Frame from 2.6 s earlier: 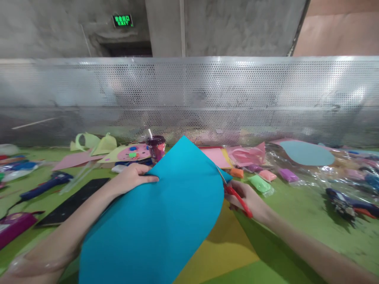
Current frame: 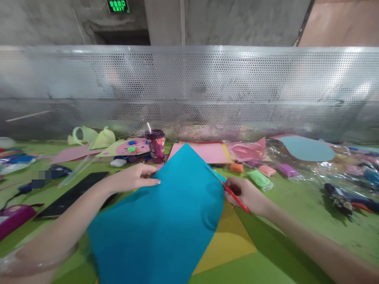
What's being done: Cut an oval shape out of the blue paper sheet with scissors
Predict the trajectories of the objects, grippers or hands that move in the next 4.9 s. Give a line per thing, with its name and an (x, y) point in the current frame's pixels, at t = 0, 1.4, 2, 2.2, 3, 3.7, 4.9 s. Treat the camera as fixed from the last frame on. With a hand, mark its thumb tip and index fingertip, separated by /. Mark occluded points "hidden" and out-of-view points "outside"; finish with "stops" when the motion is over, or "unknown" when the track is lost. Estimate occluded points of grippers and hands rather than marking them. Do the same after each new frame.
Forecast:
large blue paper sheet: (163, 217) (166, 234) (164, 241) (164, 242) (165, 246) (161, 255) (161, 257)
red-handled scissors: (230, 192) (230, 198) (228, 200) (228, 200) (226, 204) (224, 210) (229, 209)
left hand: (162, 180)/(159, 184) (177, 175)/(177, 177) (178, 180)/(175, 184) (178, 181)/(173, 186) (181, 187)/(169, 193) (183, 197)/(169, 200) (181, 198)/(175, 204)
right hand: (227, 196)/(230, 195) (226, 204)/(225, 201) (227, 207)/(226, 203) (227, 207)/(225, 204) (223, 207)/(222, 206) (225, 214)/(222, 212) (237, 215)/(233, 214)

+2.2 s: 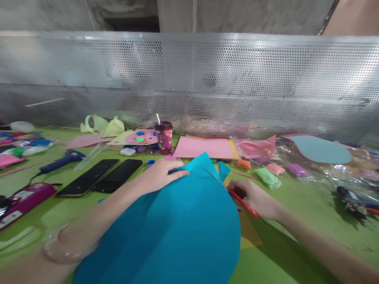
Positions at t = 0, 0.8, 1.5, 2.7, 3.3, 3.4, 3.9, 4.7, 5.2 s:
large blue paper sheet: (173, 227) (174, 231) (170, 238) (170, 240) (171, 246) (171, 247) (170, 250) (172, 250) (172, 255)
red-handled scissors: (235, 195) (234, 199) (231, 204) (236, 203) (239, 207) (239, 208) (236, 209) stops
left hand: (187, 172)/(182, 177) (190, 178)/(178, 183) (192, 188)/(178, 190) (189, 189)/(183, 193) (192, 192)/(190, 198) (192, 193)/(191, 199) (192, 195)/(192, 203) (189, 195)/(188, 201) (190, 198)/(191, 205)
right hand: (235, 201)/(233, 198) (230, 201)/(229, 200) (232, 207)/(229, 205) (245, 209)/(240, 208) (249, 211)/(243, 212) (248, 213)/(242, 213) (245, 214)/(240, 215) (242, 217)/(240, 215) (238, 215)/(239, 212)

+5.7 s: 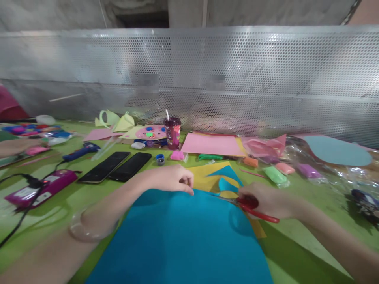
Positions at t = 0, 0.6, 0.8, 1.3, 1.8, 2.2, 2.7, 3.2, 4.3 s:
large blue paper sheet: (182, 238) (182, 240) (182, 241) (189, 239) (193, 238) (194, 240) (196, 243) (198, 223) (203, 218)
red-handled scissors: (245, 206) (243, 208) (240, 207) (239, 204) (236, 202) (233, 202) (233, 199) (241, 192) (244, 192)
left hand: (194, 195)/(191, 191) (196, 193)/(193, 194) (196, 195)/(192, 193) (192, 182)/(189, 187) (198, 178)/(194, 183) (198, 177)/(195, 183) (202, 178)/(199, 182) (192, 154)/(188, 136) (187, 163)/(187, 156)
right hand: (249, 206)/(251, 207) (247, 207)/(248, 207) (246, 204)/(248, 205) (245, 209)/(247, 206) (241, 207)/(244, 206) (238, 207)/(240, 206) (235, 204)/(239, 205) (241, 200)/(242, 200) (242, 199)/(247, 199)

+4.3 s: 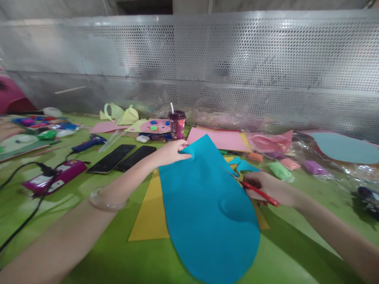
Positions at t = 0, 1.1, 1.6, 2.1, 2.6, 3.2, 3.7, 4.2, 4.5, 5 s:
large blue paper sheet: (207, 209) (205, 215) (202, 224) (196, 228) (193, 233) (194, 236) (200, 208) (202, 210) (200, 214) (202, 214)
red-handled scissors: (249, 186) (249, 189) (246, 195) (243, 198) (242, 203) (238, 207) (246, 184) stops
left hand: (193, 156)/(192, 149) (193, 149)/(194, 151) (196, 155)/(198, 154) (197, 158)/(200, 156) (200, 163)/(203, 162) (204, 169)/(209, 169) (195, 141)/(192, 139) (203, 152)/(200, 154) (204, 154)/(201, 153) (204, 154)/(203, 155)
right hand: (247, 192)/(251, 192) (247, 193)/(251, 194) (250, 200)/(251, 200) (247, 204)/(248, 205) (246, 208)/(247, 209) (243, 214)/(248, 212) (244, 191)/(248, 191) (245, 190)/(253, 188) (240, 191)/(239, 184) (241, 192)/(246, 188)

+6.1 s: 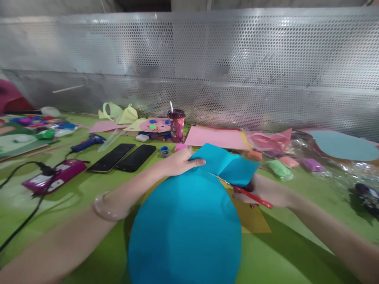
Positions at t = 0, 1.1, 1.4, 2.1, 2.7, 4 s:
large blue paper sheet: (187, 226) (184, 235) (186, 233) (196, 228) (190, 234) (204, 235)
red-handled scissors: (241, 190) (237, 196) (239, 195) (249, 191) (245, 195) (253, 195)
left hand: (207, 162)/(190, 166) (213, 174)/(192, 174) (210, 176)/(213, 162) (208, 188)/(224, 165) (208, 196)/(229, 173) (204, 194)/(219, 176)
right hand: (238, 195)/(249, 196) (239, 202)/(243, 203) (240, 201)/(244, 201) (245, 196)/(251, 198) (250, 203)/(251, 203) (254, 200)/(258, 200)

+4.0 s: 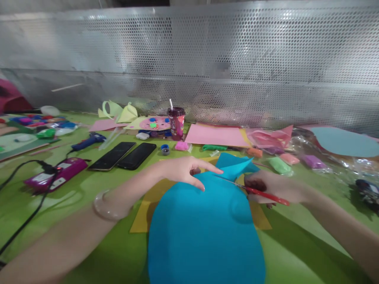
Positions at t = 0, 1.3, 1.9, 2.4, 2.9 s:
large blue paper sheet: (205, 230) (201, 241) (202, 243) (208, 230) (209, 235)
red-handled scissors: (253, 191) (245, 198) (243, 199) (249, 186) (248, 190)
left hand: (205, 191)/(220, 173) (207, 206)/(228, 187) (209, 209)/(232, 190) (207, 187)/(224, 168) (208, 193)/(227, 163)
right hand: (255, 196)/(258, 196) (253, 204)/(256, 206) (246, 204)/(248, 204) (250, 192)/(260, 194) (250, 194)/(258, 196)

